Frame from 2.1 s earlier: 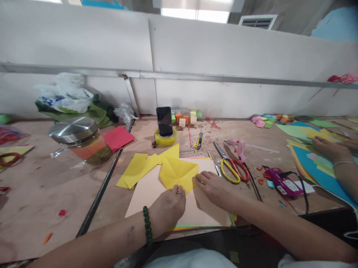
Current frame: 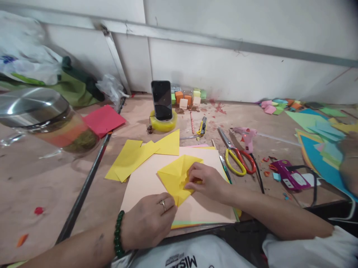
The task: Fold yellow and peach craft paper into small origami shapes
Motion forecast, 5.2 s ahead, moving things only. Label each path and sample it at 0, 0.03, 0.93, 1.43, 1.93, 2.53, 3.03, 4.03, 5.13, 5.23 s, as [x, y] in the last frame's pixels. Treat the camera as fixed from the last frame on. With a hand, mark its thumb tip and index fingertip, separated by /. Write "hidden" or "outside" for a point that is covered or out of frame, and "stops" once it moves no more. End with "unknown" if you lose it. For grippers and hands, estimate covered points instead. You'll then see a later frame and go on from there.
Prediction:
folded yellow origami paper: [179, 177] [179, 177] [179, 176] [181, 176] [180, 175] [180, 173] [189, 180] [183, 179] stops
left hand: [172, 216]/[177, 218] [172, 215]/[178, 217] [171, 214]/[180, 212] [172, 217]/[180, 215] [174, 216]/[178, 217] [180, 203]/[185, 200] [174, 191]/[179, 191] [176, 218]/[186, 215] [176, 215]/[186, 209] [176, 215]/[185, 210]
right hand: [185, 186]/[191, 185] [185, 186]/[191, 185] [186, 194]/[185, 175] [203, 179]/[197, 169] [194, 189]/[187, 181] [199, 184]/[192, 182] [206, 191]/[199, 191] [193, 187]/[195, 189] [185, 183]/[192, 183] [185, 183]/[192, 183]

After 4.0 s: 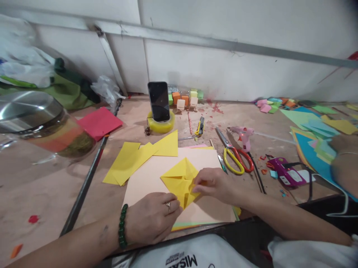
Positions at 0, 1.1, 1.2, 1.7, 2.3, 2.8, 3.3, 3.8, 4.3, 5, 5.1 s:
left hand: [176, 220]/[187, 216] [177, 217]/[186, 210] [177, 217]/[185, 211] [174, 218]/[186, 210] [176, 220]/[188, 212] [175, 218]/[186, 214] [176, 217]/[185, 217] [176, 218]/[184, 218] [180, 214]/[187, 213] [188, 206]/[195, 194] [189, 205]/[195, 194]
right hand: [193, 188]/[195, 190] [184, 184]/[192, 183] [184, 184]/[191, 183] [185, 184]/[192, 183] [195, 179]/[199, 182] [195, 181]/[198, 183] [196, 181]/[199, 182] [198, 180]/[200, 183] [198, 181]/[199, 183] [211, 186]/[201, 181] [215, 186]/[203, 181]

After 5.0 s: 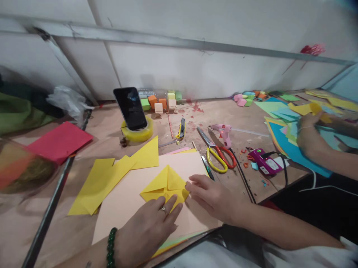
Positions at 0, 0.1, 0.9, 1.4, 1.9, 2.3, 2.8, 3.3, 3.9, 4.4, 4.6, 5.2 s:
left hand: [174, 220]/[181, 205] [174, 220]/[181, 206] [170, 221]/[180, 207] [172, 219]/[179, 206] [173, 219]/[181, 206] [173, 219]/[180, 207] [173, 225]/[180, 206] [173, 230]/[179, 207] [171, 230]/[179, 208] [171, 234]/[179, 208] [171, 235]/[178, 209] [170, 237]/[179, 209]
right hand: [195, 194]/[185, 190] [200, 192]/[187, 190] [200, 196]/[189, 190] [192, 181]/[193, 185] [191, 186]/[199, 181] [192, 185]/[198, 180] [199, 197]/[190, 196] [201, 206]/[189, 194] [201, 204]/[189, 192] [199, 195]/[190, 192] [191, 191]/[188, 191] [191, 184]/[191, 187]

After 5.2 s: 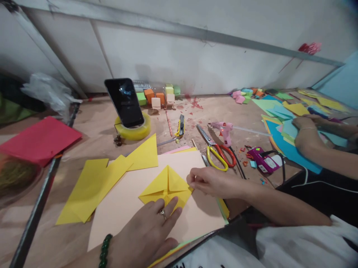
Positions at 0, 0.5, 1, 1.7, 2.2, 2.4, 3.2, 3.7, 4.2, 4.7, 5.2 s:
left hand: [171, 240]/[179, 211] [171, 239]/[179, 211] [166, 219]/[179, 210] [160, 217]/[171, 217] [157, 230]/[156, 243] [156, 230]/[155, 243] [160, 232]/[170, 229] [161, 231]/[172, 230] [163, 230]/[180, 220] [165, 229]/[180, 222] [167, 219]/[184, 206]
right hand: [192, 185]/[192, 188] [195, 188]/[193, 188] [188, 190]/[192, 188] [183, 197]/[189, 194] [178, 213]/[182, 199] [174, 207]/[180, 201] [177, 201]/[184, 196] [180, 197]/[189, 194] [186, 196]/[190, 194] [190, 193]/[191, 183] [197, 188]/[192, 189]

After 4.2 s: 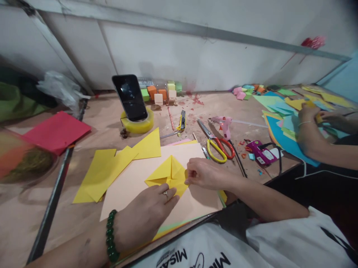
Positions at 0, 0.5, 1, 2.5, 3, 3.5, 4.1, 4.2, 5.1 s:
folded yellow origami paper: [169, 176] [170, 175] [171, 174] [170, 172] [170, 178] [169, 181] [169, 182] stops
left hand: [165, 210]/[181, 203] [167, 209]/[181, 204] [169, 201]/[184, 191] [193, 214]/[191, 182] [194, 242]/[183, 196] [186, 257]/[177, 215] [184, 254]/[174, 220] [181, 258]/[174, 219] [178, 256]/[169, 225]
right hand: [186, 183]/[190, 181] [190, 181]/[191, 172] [196, 176]/[192, 177] [182, 165]/[196, 170] [185, 186]/[193, 169] [194, 179]/[193, 168] [185, 187]/[191, 168] [190, 182]/[192, 167] [185, 189]/[194, 178]

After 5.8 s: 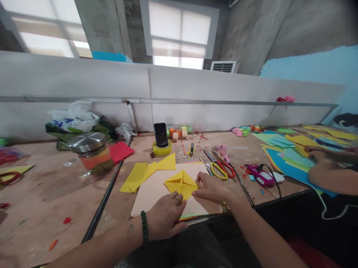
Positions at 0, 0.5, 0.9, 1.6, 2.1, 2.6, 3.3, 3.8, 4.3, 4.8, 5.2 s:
folded yellow origami paper: [181, 184] [182, 186] [181, 189] [171, 183] [176, 179] [172, 180] [171, 180] [169, 180] [172, 166] [174, 185] [175, 186]
left hand: [187, 227]/[187, 209] [173, 175]/[169, 176] [172, 184]/[169, 182] [170, 168]/[167, 176] [163, 162]/[167, 172] [160, 159]/[169, 173] [170, 168]/[169, 173] [166, 165]/[168, 172] [164, 170]/[171, 171] [173, 221]/[175, 207] [165, 214]/[169, 208]
right hand: [194, 193]/[199, 183] [188, 176]/[190, 172] [179, 175]/[182, 173] [168, 169]/[169, 171] [176, 165]/[177, 168] [173, 167]/[174, 169] [172, 166]/[174, 168] [174, 166]/[174, 168] [181, 168]/[175, 171] [186, 203]/[181, 201] [198, 199]/[189, 201]

